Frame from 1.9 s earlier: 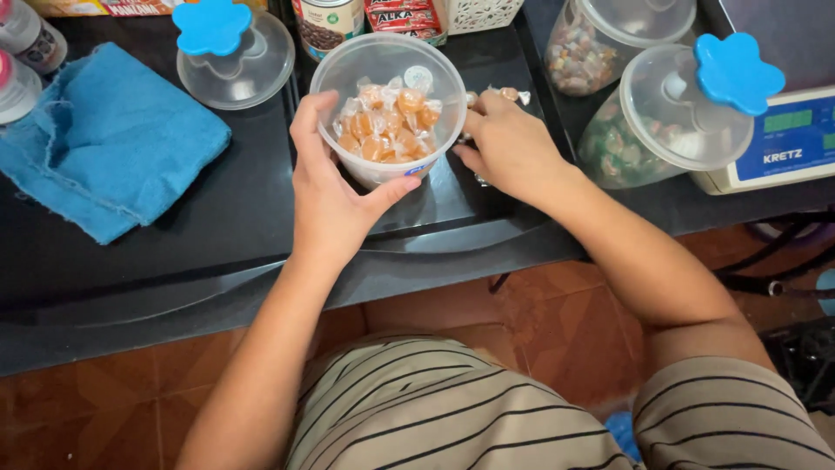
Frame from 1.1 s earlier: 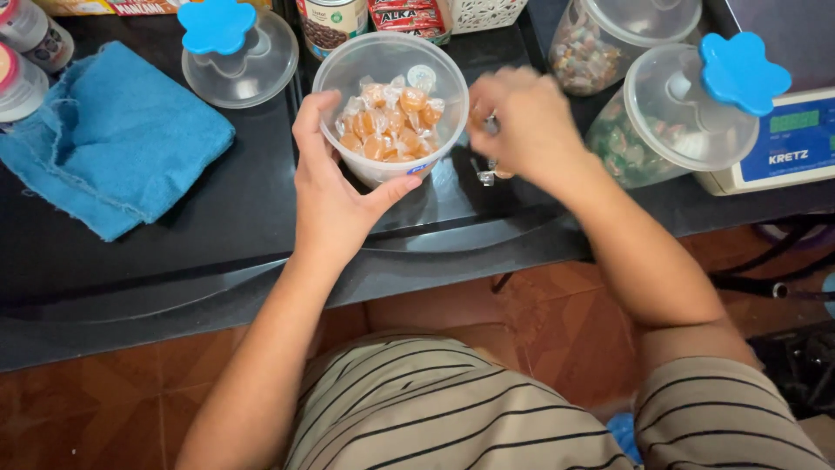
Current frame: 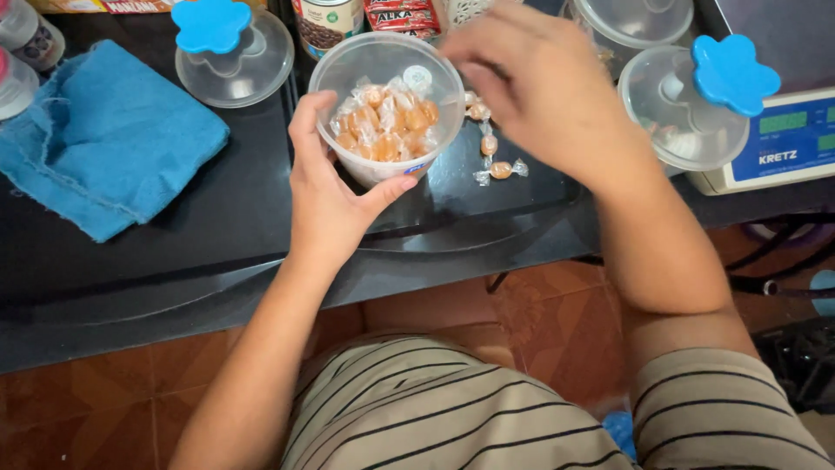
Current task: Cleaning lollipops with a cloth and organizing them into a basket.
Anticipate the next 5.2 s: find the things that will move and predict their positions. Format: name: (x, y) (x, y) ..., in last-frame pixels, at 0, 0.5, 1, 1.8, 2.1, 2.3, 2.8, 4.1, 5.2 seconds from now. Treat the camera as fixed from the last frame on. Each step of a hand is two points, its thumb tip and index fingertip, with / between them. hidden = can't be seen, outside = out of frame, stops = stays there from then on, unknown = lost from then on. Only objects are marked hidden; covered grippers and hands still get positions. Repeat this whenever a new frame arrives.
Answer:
clear plastic jar of orange candies: (386, 112) (390, 110) (387, 113) (386, 112) (388, 111) (386, 113) (386, 113) (391, 112) (430, 104)
blue cloth: (110, 138) (110, 138) (110, 138) (110, 138) (110, 138) (110, 138) (110, 138) (110, 138) (87, 131)
wrapped orange candy: (478, 111) (478, 111) (478, 111) (478, 111) (468, 127) (472, 110) (468, 57) hidden hidden
wrapped orange candy: (507, 95) (507, 95) (507, 95) (507, 95) (507, 95) (507, 95) (507, 95) (472, 61) hidden
left hand: (412, 179)/(330, 99) (413, 177)/(333, 98) (413, 177)/(332, 99) (411, 178)/(329, 99) (412, 177)/(330, 98) (411, 179)/(331, 97) (412, 178)/(330, 99) (414, 179)/(333, 101) (159, 181)/(163, 159)
right hand: (468, 59)/(439, 60) (515, 173)/(502, 160) (492, 130)/(482, 114) (475, 119)/(476, 74) (485, 129)/(478, 119) (487, 113)/(476, 107) (453, 67)/(457, 62) (458, 79)/(457, 35) (496, 112)/(499, 110)

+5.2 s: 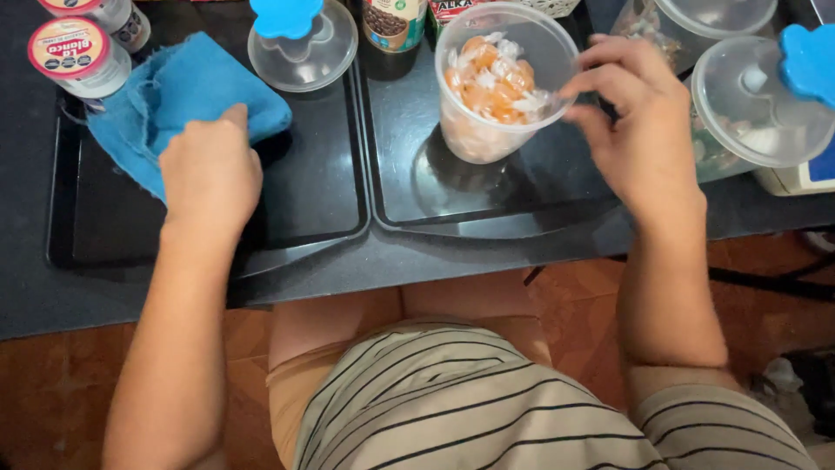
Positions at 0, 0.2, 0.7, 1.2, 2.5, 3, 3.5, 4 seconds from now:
clear lid with blue flower knob: (300, 39) (300, 39) (313, 35) (275, 140) (300, 187) (259, 108) (220, 106) (317, 173)
blue cloth: (176, 104) (294, 139) (398, 200) (304, 138) (347, 182) (325, 195) (399, 213) (318, 135)
left hand: (228, 157)/(232, 136) (277, 177)/(312, 132) (341, 42)/outside (224, 113)/(275, 110) (204, 162)/(260, 187) (270, 227)/(283, 187) (213, 188)/(220, 166) (330, 273)/(320, 257)
right hand: (564, 94)/(567, 93) (469, 196)/(468, 182) (452, 188)/(432, 158) (347, 200)/(357, 65) (401, 231)/(371, 200) (328, 211)/(322, 160) (481, 196)/(458, 167) (370, 138)/(311, 80)

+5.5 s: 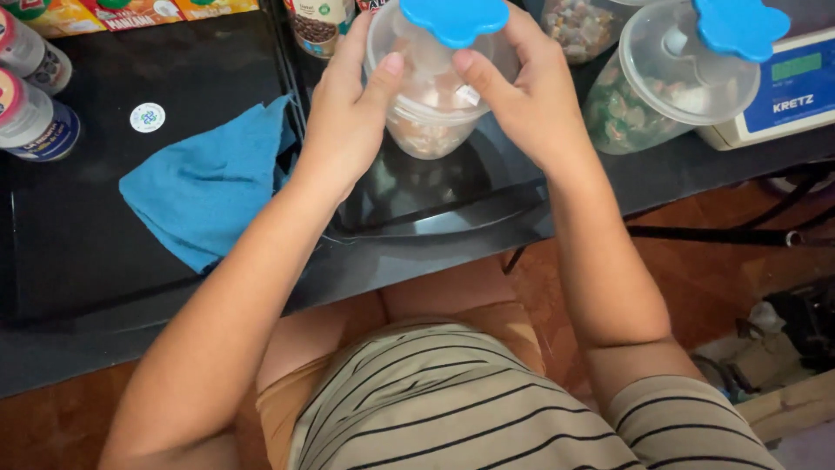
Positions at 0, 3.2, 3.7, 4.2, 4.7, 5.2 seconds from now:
clear plastic jar of orange candies: (437, 94) hidden outside stops
blue cloth: (211, 183) (211, 183) (216, 160) (120, 177) (50, 243) (50, 243)
white floral plastic basket: hidden outside outside (455, 17) (430, 76) (365, 103)
bunch of wrapped lollipops: hidden outside outside outside (391, 63) (336, 88)
right hand: (462, 56)/(457, 5) (476, 223)/(466, 177) (482, 84)/(474, 59) unknown

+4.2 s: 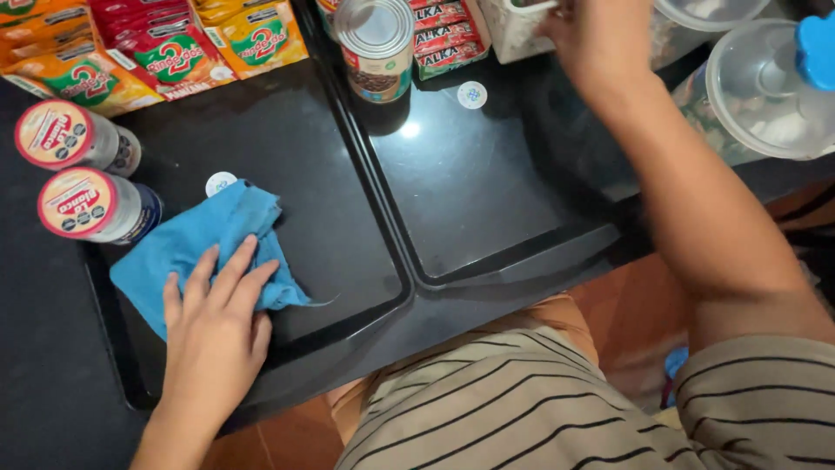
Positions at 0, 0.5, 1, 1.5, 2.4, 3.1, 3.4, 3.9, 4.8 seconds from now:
blue cloth: (202, 255) (154, 327) (154, 327) (154, 327) (154, 327) (154, 327) (233, 286) (406, 198) (357, 116)
white floral plastic basket: (514, 61) (504, 137) (434, 162) (430, 137) (520, 80) (266, 191) (81, 312) (180, 236) (257, 260)
bunch of wrapped lollipops: (492, 21) (487, 157) (422, 172) (423, 139) (410, 144) (380, 191) stops
left hand: (258, 317)/(273, 265) (289, 285)/(179, 233) (397, 198)/(379, 174) (345, 115)/(374, 94) (468, 213)/(472, 154) (277, 265)/(247, 210) (47, 436)/outside (92, 384)/(109, 271) (206, 362)/(183, 269)

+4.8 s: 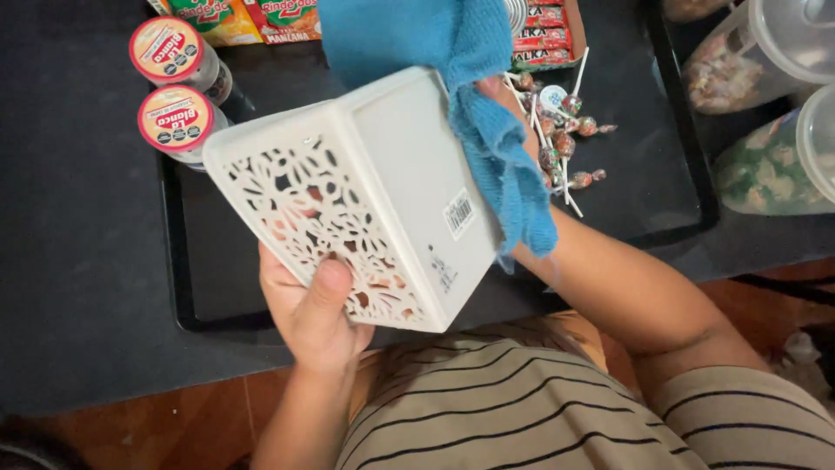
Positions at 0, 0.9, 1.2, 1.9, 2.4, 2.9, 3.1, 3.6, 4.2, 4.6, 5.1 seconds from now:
blue cloth: (463, 85) (525, 114) (504, 144) (500, 177) (436, 156) (494, 131) (322, 154) (365, 249) (308, 206) stops
white floral plastic basket: (359, 198) (416, 141) (375, 125) (373, 154) (426, 147) (354, 143) (362, 145) (215, 133) (532, 105) (754, 84) (659, 115)
bunch of wrapped lollipops: (555, 133) (555, 133) (555, 133) (555, 133) (555, 133) (555, 133) (555, 133) (555, 133) (555, 133) (555, 133) (562, 100)
left hand: (337, 272)/(306, 187) (407, 243)/(437, 200) (388, 232)/(425, 180) (315, 294)/(217, 157) (409, 265)/(311, 157) (380, 264)/(260, 170) (379, 268)/(266, 179) (316, 237)/(165, 254) (517, 236)/(415, 168) (621, 146)/(615, 120) (576, 156)/(572, 121)
right hand: (464, 68)/(439, 140) (564, 91)/(541, 53) (534, 159)/(526, 99) (461, 125)/(475, 68) (386, 208)/(380, 166) (368, 129)/(359, 113) (362, 208)/(339, 194) (373, 226)/(326, 206) (637, 174)/(586, 81) (832, 149)/(789, 89) (730, 138)/(705, 109)

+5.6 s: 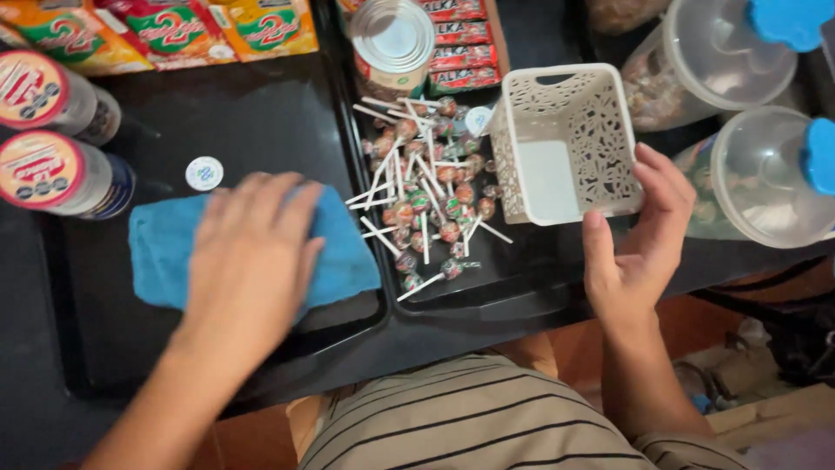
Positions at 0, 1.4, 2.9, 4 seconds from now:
blue cloth: (254, 248) (292, 255) (308, 269) (314, 278)
green wrapped lollipop: (449, 270) (398, 255) (376, 270) (528, 170)
left hand: (322, 244)/(321, 190) (337, 280)/(351, 284) (323, 280)/(343, 286) (232, 268)/(256, 238)
right hand: (602, 208)/(641, 170) (381, 267)/(380, 259) (370, 290)/(367, 219) (444, 222)/(437, 212)

